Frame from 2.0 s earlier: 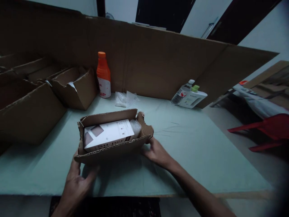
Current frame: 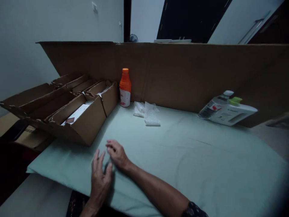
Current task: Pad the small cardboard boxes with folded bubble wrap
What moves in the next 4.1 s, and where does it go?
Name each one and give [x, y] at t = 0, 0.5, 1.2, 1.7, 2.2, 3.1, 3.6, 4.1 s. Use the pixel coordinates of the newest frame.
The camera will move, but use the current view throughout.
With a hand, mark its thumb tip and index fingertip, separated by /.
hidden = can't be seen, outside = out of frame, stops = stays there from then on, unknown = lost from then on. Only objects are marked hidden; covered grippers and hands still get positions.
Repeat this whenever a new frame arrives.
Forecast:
folded bubble wrap piece: hidden hidden hidden hidden hidden [90, 102] [92, 103] [96, 104]
left hand: [108, 162]/[103, 151] outside/[170, 215] outside/[165, 207] outside/[168, 215] [156, 216]/[165, 205] unknown
right hand: [107, 149]/[105, 147] [149, 120]/[144, 119] [150, 121]/[147, 119] [150, 122]/[148, 118] [150, 121]/[146, 118] [136, 121]/[135, 121] [93, 99]/[92, 100] [96, 105]/[94, 105]

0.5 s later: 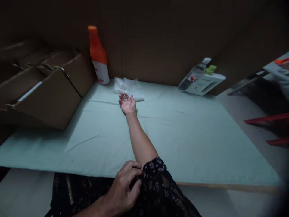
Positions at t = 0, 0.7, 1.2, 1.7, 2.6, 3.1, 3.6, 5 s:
folded bubble wrap piece: hidden hidden hidden hidden [52, 78] [56, 79] [64, 80] hidden
left hand: [137, 172]/[144, 168] [133, 175]/[140, 164] [135, 181]/[142, 169] [134, 171]/[141, 163] unknown
right hand: [131, 94]/[125, 94] [132, 96]/[128, 93] [133, 96]/[129, 92] [132, 95]/[127, 93] [115, 96]/[114, 96] [54, 72]/[53, 75] [62, 81]/[59, 81] [71, 68]/[69, 66]

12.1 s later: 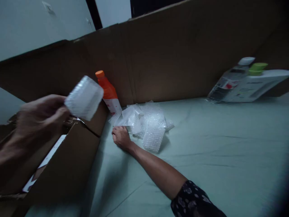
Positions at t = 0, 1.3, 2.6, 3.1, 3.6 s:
small cardboard box holding a white carton: [61, 166] [61, 166] [132, 171] [141, 141] [141, 137]
long bubble wrap strip: [154, 134] [161, 111] [163, 133] hidden hidden
folded bubble wrap piece: [135, 122] [145, 114] [141, 112] stops
folded bubble wrap piece: [84, 98] [129, 109] [123, 113] stops
left hand: [70, 104]/[70, 99] [142, 123]/[139, 113] outside [132, 172]/[122, 157] [133, 164]/[128, 157]
right hand: [114, 135]/[112, 136] [149, 127]/[149, 117] outside/[177, 180] [170, 170]/[168, 142] [176, 108]/[169, 106]

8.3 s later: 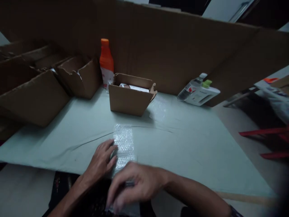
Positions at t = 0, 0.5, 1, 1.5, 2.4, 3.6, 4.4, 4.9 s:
long bubble wrap strip: [124, 151] [121, 166] [124, 154] [122, 154] [127, 140] [125, 140] [122, 151] [121, 155]
left hand: [113, 156]/[116, 148] [91, 186]/[108, 169] [114, 170]/[116, 152] [107, 153]/[112, 148] [111, 163]/[121, 149] [118, 152]/[119, 143] [112, 159]/[117, 149] [115, 151]/[116, 142]

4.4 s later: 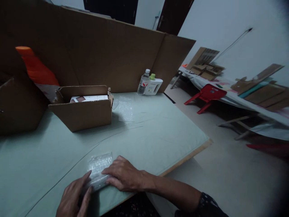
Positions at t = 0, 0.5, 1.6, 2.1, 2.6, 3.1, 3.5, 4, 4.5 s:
small cardboard box holding a white carton: [85, 109] [85, 109] [85, 109] [90, 106] [84, 135] [82, 141] [77, 142] [75, 149] [85, 143]
long bubble wrap strip: [99, 172] [99, 176] [98, 181] [115, 156] [123, 131] [53, 135] [46, 146] [52, 147] [56, 148]
left hand: [89, 190]/[91, 174] [90, 177]/[89, 165] unknown
right hand: [105, 182]/[101, 174] [100, 179]/[104, 162] [110, 178]/[105, 171] [122, 159]/[119, 155] [129, 135]/[126, 127] [55, 127]/[60, 127] [25, 144]/[43, 140] [24, 158]/[35, 150] [128, 131]/[125, 122]

